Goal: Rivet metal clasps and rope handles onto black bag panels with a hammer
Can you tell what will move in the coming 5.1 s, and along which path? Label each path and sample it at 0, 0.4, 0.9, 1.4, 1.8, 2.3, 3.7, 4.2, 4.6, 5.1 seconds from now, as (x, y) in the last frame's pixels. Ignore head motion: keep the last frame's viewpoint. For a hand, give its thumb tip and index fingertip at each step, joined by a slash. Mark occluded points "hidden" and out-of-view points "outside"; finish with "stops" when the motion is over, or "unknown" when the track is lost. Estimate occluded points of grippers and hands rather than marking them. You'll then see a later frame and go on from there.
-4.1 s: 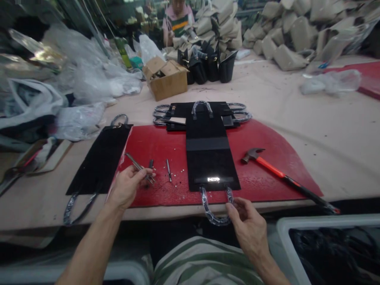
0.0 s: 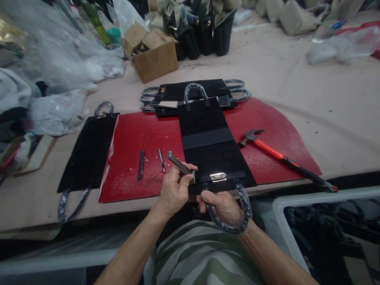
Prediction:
claw hammer with orange and black handle: (283, 158) (283, 158) (283, 158) (282, 169) (340, 168) (302, 197) (285, 177) stops
silver two-pronged punch tool: (181, 165) (189, 164) (192, 169) (197, 167) (199, 165) (199, 167) (180, 164) (213, 154) stops
left hand: (191, 173)/(193, 169) (194, 170)/(198, 166) (197, 174)/(199, 171) (199, 175)/(203, 166) (199, 174)/(203, 168) (199, 175)/(203, 170) (193, 171)/(194, 167) (227, 161)/(227, 158) stops
right hand: (202, 191)/(198, 202) (208, 183)/(201, 187) (240, 223)/(237, 231) (271, 166)/(279, 169) (307, 168)/(293, 178) (300, 193)/(300, 203) (239, 173)/(239, 173) (239, 175)/(235, 179) (235, 175)/(233, 179) (235, 175)/(233, 178)

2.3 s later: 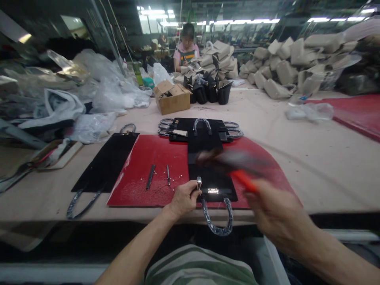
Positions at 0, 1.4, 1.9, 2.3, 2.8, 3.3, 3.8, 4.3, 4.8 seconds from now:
claw hammer with orange and black handle: (260, 196) (270, 203) stops
silver two-pronged punch tool: (199, 183) (188, 177) (216, 171) (214, 172) (215, 172) (217, 172) (219, 170) (220, 172) (227, 182)
left hand: (199, 190)/(203, 186) (195, 185)/(195, 183) (221, 180)/(222, 178) (220, 181)/(220, 180) (221, 182)/(223, 180) (220, 182)/(223, 181) (224, 181)/(225, 179) (223, 182)/(225, 180) (225, 189)/(227, 188)
right hand: (254, 189)/(260, 201) (231, 191)/(231, 193) (230, 191)/(227, 197) (228, 192)/(226, 197) (228, 192)/(226, 196) (228, 200)/(228, 204) (231, 198)/(231, 202) (227, 198)/(226, 202) (246, 198)/(247, 202)

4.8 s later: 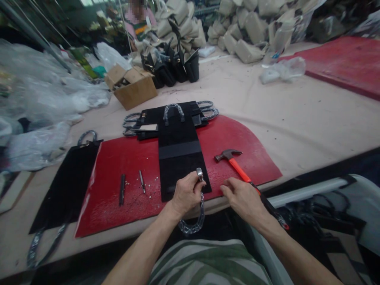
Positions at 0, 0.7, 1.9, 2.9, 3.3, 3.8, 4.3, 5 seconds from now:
claw hammer with orange and black handle: (249, 182) (266, 182) (252, 180) (248, 178) stops
silver two-pronged punch tool: (200, 175) (204, 172) (205, 174) (110, 162) (114, 175) stops
left hand: (202, 182)/(204, 179) (203, 182)/(206, 180) (203, 182)/(206, 180) (117, 169)/(114, 176) (152, 184)/(155, 178) (164, 194)/(173, 193) (161, 196)/(171, 196) (162, 196)/(170, 188)
right hand: (225, 184)/(227, 188) (256, 169)/(255, 181) (221, 175)/(219, 168) (206, 191)/(203, 178) (208, 191)/(199, 179) (207, 191)/(197, 182) (209, 191)/(200, 194) (198, 191)/(195, 181)

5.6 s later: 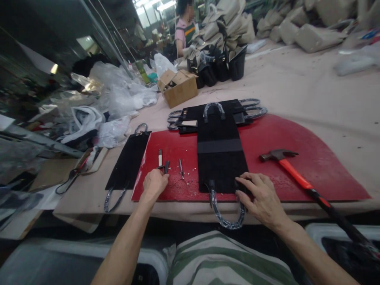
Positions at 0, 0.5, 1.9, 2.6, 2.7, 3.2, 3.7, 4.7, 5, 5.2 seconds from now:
claw hammer with orange and black handle: (310, 188) (310, 188) (310, 188) (308, 197) (304, 199) (319, 188) (302, 187) (286, 187) stops
dark flat chisel punch: (166, 169) (181, 174) (214, 175) (218, 173) (218, 173) (220, 175) (221, 179) (209, 173) (215, 176) (217, 176)
left hand: (167, 175)/(163, 179) (186, 179)/(182, 178) (219, 178)/(221, 178) (222, 179)/(224, 178) (222, 179)/(224, 178) (223, 181)/(225, 179) (224, 181)/(225, 180) (218, 177)/(219, 175) (222, 179)/(224, 177) (222, 179)/(225, 177)
right hand: (239, 189)/(237, 179) (240, 191)/(237, 180) (245, 195)/(240, 184) (300, 190)/(306, 192) (295, 191)/(302, 194) (291, 178)/(295, 195) unknown

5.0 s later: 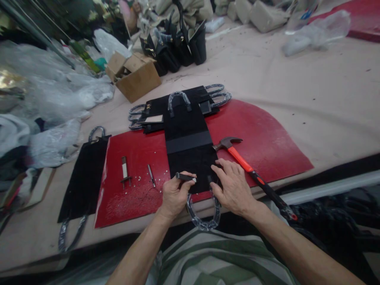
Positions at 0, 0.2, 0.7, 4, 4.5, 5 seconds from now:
dark flat chisel punch: (185, 177) (187, 177) (190, 177) hidden hidden (93, 183)

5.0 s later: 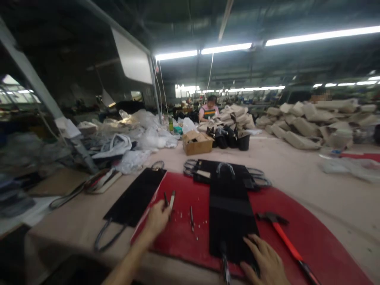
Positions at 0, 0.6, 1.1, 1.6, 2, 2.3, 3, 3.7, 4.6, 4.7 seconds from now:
claw hammer with orange and black handle: (297, 257) (297, 257) (297, 257) (297, 257) (297, 257) (297, 257) (297, 257) (297, 257) (316, 256) (332, 267)
dark flat chisel punch: (166, 201) (166, 203) (173, 196) (178, 191) (180, 196) stops
slim round steel hole punch: (192, 218) (192, 218) (192, 218) (192, 218) (192, 218) (193, 221) (232, 227) (236, 237) (240, 243) (239, 242)
left hand: (170, 208)/(170, 212) (170, 207)/(167, 209) (177, 197)/(175, 199) (181, 193)/(178, 195) (182, 197)/(179, 195) (197, 216)/(187, 222) (237, 232)/(235, 233) (236, 241)/(238, 245) (239, 247)/(242, 251) (239, 247)/(242, 251)
right hand: (246, 258)/(242, 239) (243, 265)/(243, 243) (245, 262)/(244, 242) (246, 260)/(244, 242) (246, 266)/(244, 243) (247, 270)/(245, 244) (246, 270)/(245, 244) (248, 268)/(246, 245) (301, 244)/(303, 262) (305, 252)/(311, 270)

